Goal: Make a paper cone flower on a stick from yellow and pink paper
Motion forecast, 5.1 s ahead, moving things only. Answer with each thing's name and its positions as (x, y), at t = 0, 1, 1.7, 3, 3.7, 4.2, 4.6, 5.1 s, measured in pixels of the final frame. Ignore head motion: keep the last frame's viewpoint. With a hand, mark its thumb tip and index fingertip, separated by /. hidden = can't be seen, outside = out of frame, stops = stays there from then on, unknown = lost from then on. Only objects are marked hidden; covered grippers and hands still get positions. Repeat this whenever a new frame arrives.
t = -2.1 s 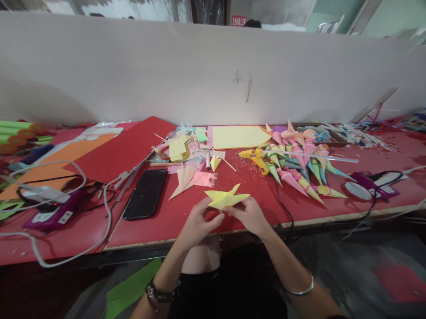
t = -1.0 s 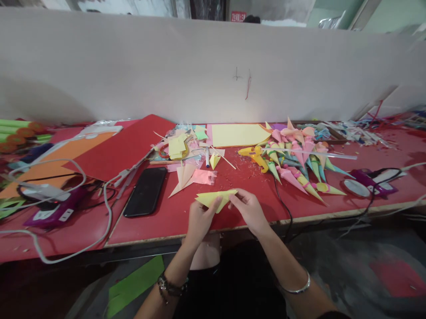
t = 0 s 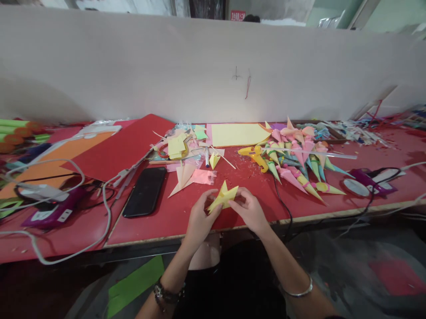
yellow origami paper: (223, 198) (222, 199) (222, 199) (219, 205) (228, 205) (228, 206) stops
left hand: (221, 204)/(218, 192) (223, 199)/(220, 207) (225, 200)/(223, 207) (218, 198)/(220, 208) (228, 211)/(234, 197) (228, 218)/(231, 197) (229, 234)/(229, 196) (227, 205)/(221, 209)
right hand: (230, 200)/(231, 195) (228, 196)/(230, 199) (227, 197)/(231, 198) (228, 201)/(232, 213) (238, 202)/(240, 210) (239, 204)/(237, 204) (233, 211)/(229, 207) (233, 203)/(233, 207)

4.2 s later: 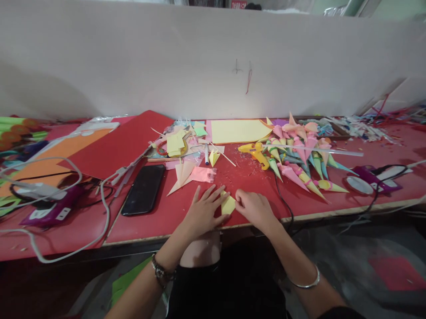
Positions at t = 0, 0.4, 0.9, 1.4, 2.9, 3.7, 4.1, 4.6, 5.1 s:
yellow origami paper: (228, 205) (227, 208) (227, 207) (226, 211) (226, 201) (227, 201) (229, 202) (223, 202) (208, 196)
left hand: (228, 216)/(231, 195) (229, 233)/(228, 194) (227, 203)/(221, 208) (221, 206)/(233, 200) (225, 204)/(220, 211) (224, 202)/(221, 208) (223, 202)/(230, 191) (228, 206)/(222, 199) (215, 198)/(209, 186)
right hand: (239, 202)/(237, 202) (233, 209)/(229, 205) (232, 202)/(233, 205) (233, 203)/(232, 204) (234, 202)/(237, 207) (238, 203)/(238, 205) (243, 204)/(238, 204) (244, 202)/(238, 203) (217, 193)/(219, 197)

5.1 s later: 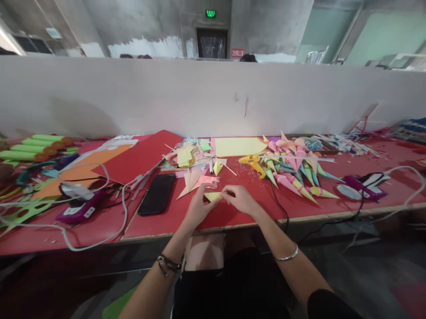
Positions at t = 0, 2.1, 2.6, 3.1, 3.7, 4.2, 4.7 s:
yellow origami paper: (213, 197) (194, 190) (203, 165) (194, 167) (199, 160) (211, 164) (211, 164)
thin wooden stick: (230, 169) hidden (223, 149) (216, 166) (218, 167) (223, 173) (227, 173)
left hand: (219, 198)/(215, 189) (198, 191)/(197, 199) (202, 162)/(201, 173) (195, 159)/(194, 164) (201, 160)/(201, 165) (214, 166)/(213, 172) (212, 164)/(213, 172)

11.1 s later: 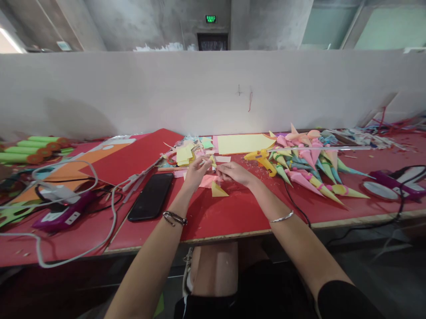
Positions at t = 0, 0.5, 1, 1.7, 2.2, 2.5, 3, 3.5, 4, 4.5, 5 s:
yellow origami paper: (212, 161) (209, 164) (210, 165) (210, 171) (211, 171) (211, 171) (213, 170) (212, 170) (211, 165) stops
left hand: (213, 161)/(210, 165) (217, 167)/(213, 171) (217, 167)/(215, 170) (216, 172)/(210, 182) (215, 171)/(209, 185) (213, 167)/(206, 184) (216, 168)/(212, 182) (219, 172)/(217, 178) (218, 166)/(213, 173) (215, 164)/(212, 171) (214, 163)/(212, 171)

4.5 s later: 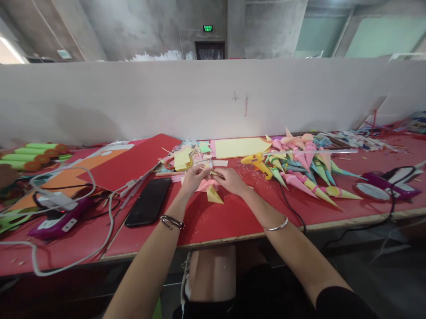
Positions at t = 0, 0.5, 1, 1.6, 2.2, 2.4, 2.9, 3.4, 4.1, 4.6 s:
yellow origami paper: (209, 171) (209, 171) (208, 171) (207, 169) (190, 161) (189, 163) (188, 167) hidden hidden hidden
folded yellow paper triangle: (213, 196) (213, 196) (213, 196) (213, 196) (213, 196) (213, 196) (216, 193) (216, 167) (212, 165) (212, 165)
thin wooden stick: (230, 178) (226, 176) (226, 176) (225, 175) (223, 172) (223, 172) (211, 182) (225, 169) (229, 178) (229, 177)
left hand: (212, 169)/(210, 175) (211, 167)/(210, 175) (212, 168)/(210, 175) (210, 167)/(209, 175) (190, 157)/(193, 158) (187, 159)/(190, 160) (187, 161)/(191, 162) (218, 174)/(218, 174) (215, 172)/(214, 168) (215, 169)/(213, 174)
right hand: (212, 175)/(212, 179) (213, 173)/(213, 181) (213, 175)/(212, 176) (213, 172)/(213, 181) (218, 172)/(223, 179) (217, 173)/(220, 179) (213, 188)/(207, 186) (218, 169)/(216, 160) (214, 172)/(216, 181) (214, 172)/(217, 181)

